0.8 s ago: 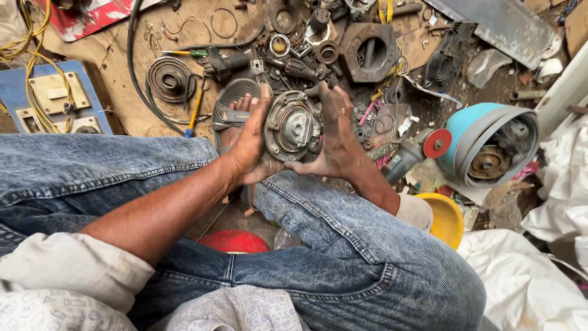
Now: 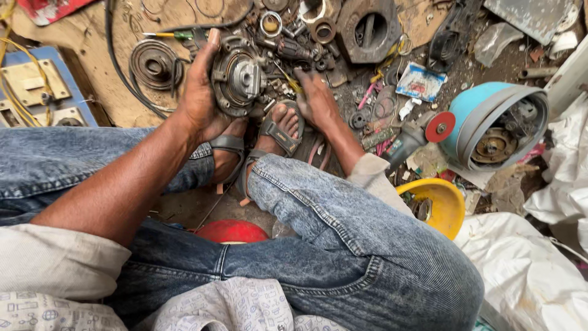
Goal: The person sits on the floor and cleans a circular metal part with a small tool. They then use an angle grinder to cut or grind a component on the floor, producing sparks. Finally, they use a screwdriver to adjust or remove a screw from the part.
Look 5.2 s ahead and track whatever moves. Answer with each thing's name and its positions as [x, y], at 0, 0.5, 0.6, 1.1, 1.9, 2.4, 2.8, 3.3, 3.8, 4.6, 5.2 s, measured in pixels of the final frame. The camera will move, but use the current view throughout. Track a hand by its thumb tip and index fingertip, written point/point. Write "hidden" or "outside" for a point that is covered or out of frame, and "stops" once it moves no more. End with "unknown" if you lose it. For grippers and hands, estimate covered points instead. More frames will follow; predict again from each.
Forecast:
round grey metal housing: [239, 76] [210, 131] [209, 148] [224, 163] [244, 180] [247, 179] [244, 181] [234, 177] [226, 160] [234, 152] [230, 150]
small yellow-handled screwdriver: [292, 83] [299, 105] [302, 112] [328, 193] [328, 188] [332, 190] [325, 188] [334, 186] [315, 203] [325, 176] [309, 198]
left hand: [210, 30]/[255, 41] [181, 79]/[231, 87] [191, 103]/[233, 112] [186, 116]/[247, 127] [206, 132]/[269, 139] [212, 135]/[267, 138] [216, 135]/[273, 148] [192, 123]/[273, 125] [179, 109]/[254, 112] [189, 109]/[252, 111] [184, 111]/[242, 103]
right hand: [303, 94]/[300, 72] [383, 123]/[384, 111] [445, 138]/[451, 123] [361, 232]/[339, 205] [325, 198]/[295, 174] [331, 201]/[297, 176] [328, 197]/[294, 177] [332, 195]/[307, 172] [315, 216]/[278, 196] [320, 185]/[299, 163] [299, 200]/[284, 179]

